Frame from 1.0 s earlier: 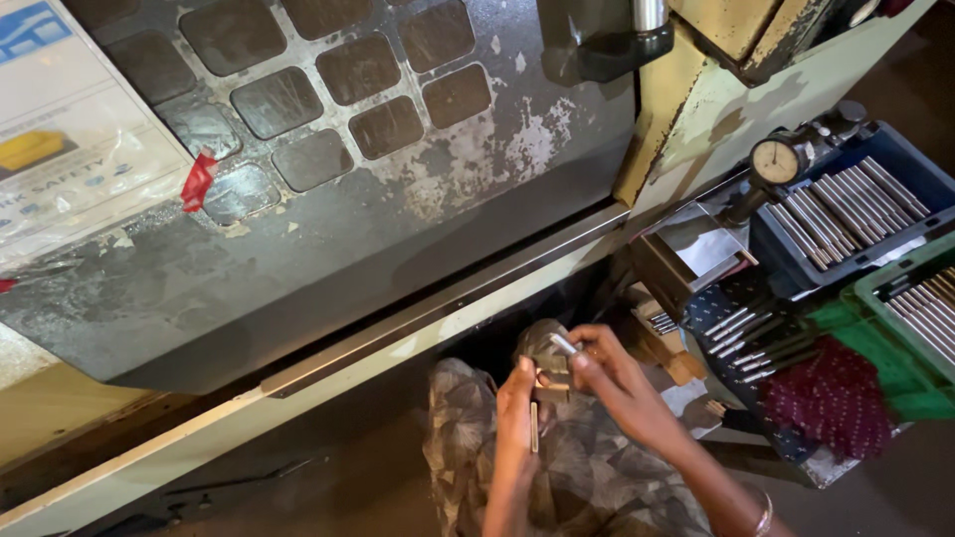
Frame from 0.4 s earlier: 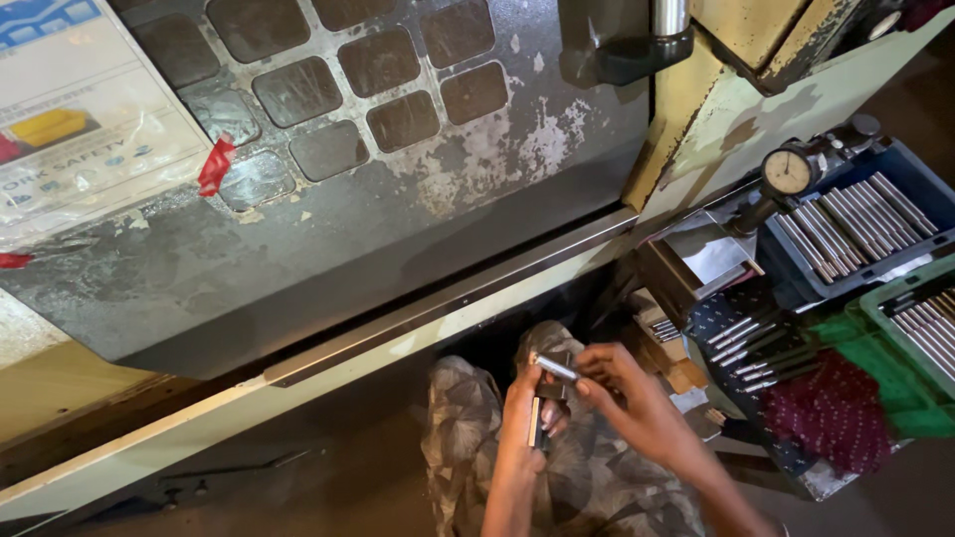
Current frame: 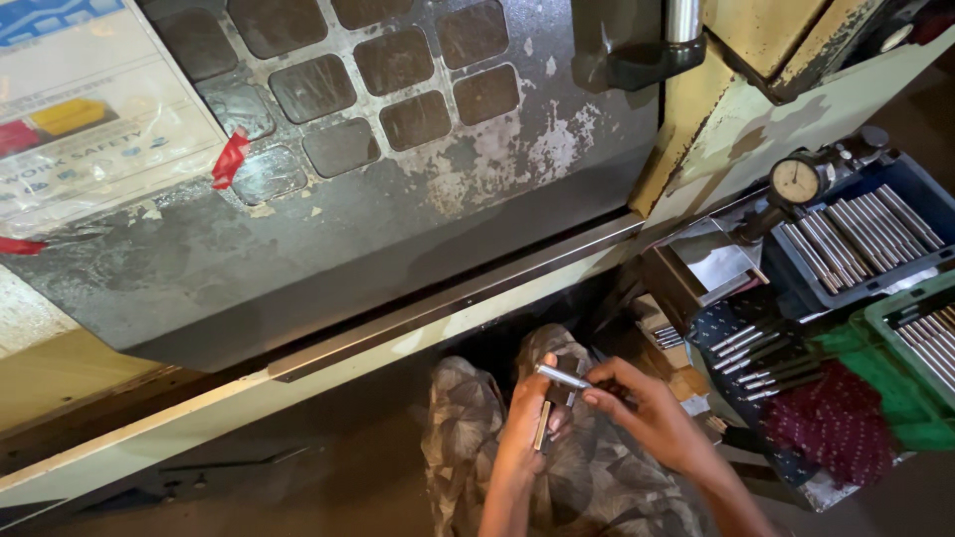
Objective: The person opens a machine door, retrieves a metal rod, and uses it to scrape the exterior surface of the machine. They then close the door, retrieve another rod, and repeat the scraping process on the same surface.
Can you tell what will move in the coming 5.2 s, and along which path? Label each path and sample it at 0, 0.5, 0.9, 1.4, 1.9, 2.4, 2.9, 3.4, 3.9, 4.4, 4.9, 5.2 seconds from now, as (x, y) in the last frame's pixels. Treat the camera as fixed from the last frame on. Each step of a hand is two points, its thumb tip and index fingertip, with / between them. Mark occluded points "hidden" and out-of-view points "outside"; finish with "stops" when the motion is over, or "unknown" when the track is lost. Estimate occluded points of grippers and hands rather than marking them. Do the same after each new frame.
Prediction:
shiny steel rod: (563, 377) (565, 380) (599, 370) (531, 416) (569, 385) (725, 275) (747, 241) hidden hidden hidden hidden hidden
shiny steel rod: (542, 425) (535, 421) (528, 423) (530, 390) hidden hidden hidden hidden hidden hidden hidden hidden
shiny steel rod: hidden hidden hidden hidden hidden hidden hidden hidden (725, 347) (746, 357) (742, 354) (687, 353)
shiny steel rod: hidden hidden hidden hidden hidden hidden hidden hidden (737, 367) (725, 353) (711, 337) (701, 326)
left hand: (543, 363)/(559, 386) (542, 357)/(556, 389) (528, 358)/(546, 385) (510, 354)/(534, 350) (551, 349)/(555, 340) (582, 351)/(588, 330) (602, 357)/(611, 351) (687, 357)/(691, 355) (712, 359)/(702, 348) (753, 357)/(740, 355) (747, 357)/(745, 338) (682, 362)/(684, 348)
right hand: (588, 398)/(587, 388) (584, 396)/(581, 391) (577, 380)/(590, 386) (545, 428)/(557, 409) (565, 406)/(582, 380) (722, 289)/(734, 292) (751, 243)/(763, 242) (793, 241)/(809, 229) (760, 333)/(761, 331) (736, 347)/(721, 360) (714, 343)/(701, 350) (708, 333)/(688, 345)

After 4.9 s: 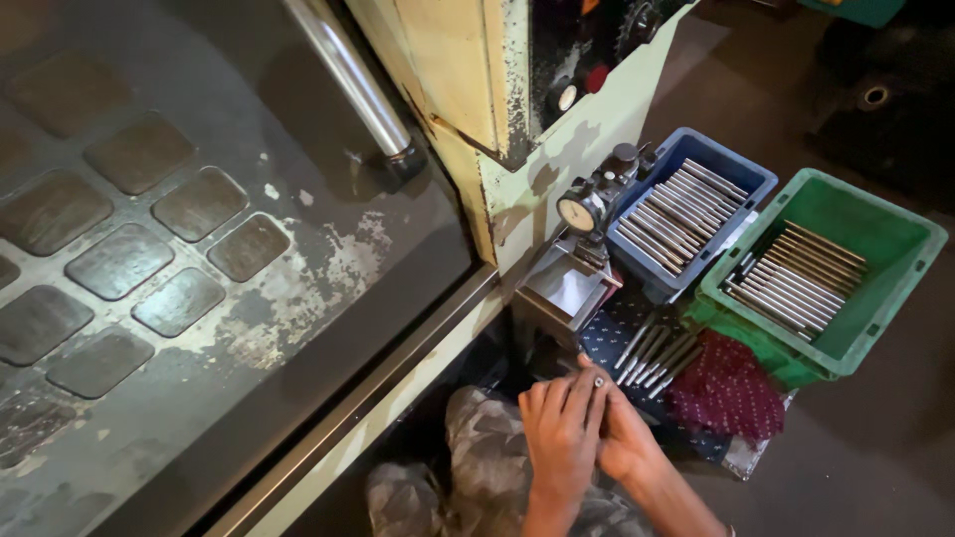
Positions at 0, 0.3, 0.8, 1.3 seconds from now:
shiny steel rod: (598, 385) (559, 396) (473, 389) (382, 381)
shiny steel rod: (586, 362) (568, 360) (505, 433) (501, 415)
left hand: (604, 385)/(596, 368) (557, 409)/(557, 391) (485, 430)/(501, 415) (372, 363)/(388, 354)
right hand: (594, 363)/(585, 376) (576, 365)/(564, 383) (486, 440)/(487, 422) (460, 402)/(438, 390)

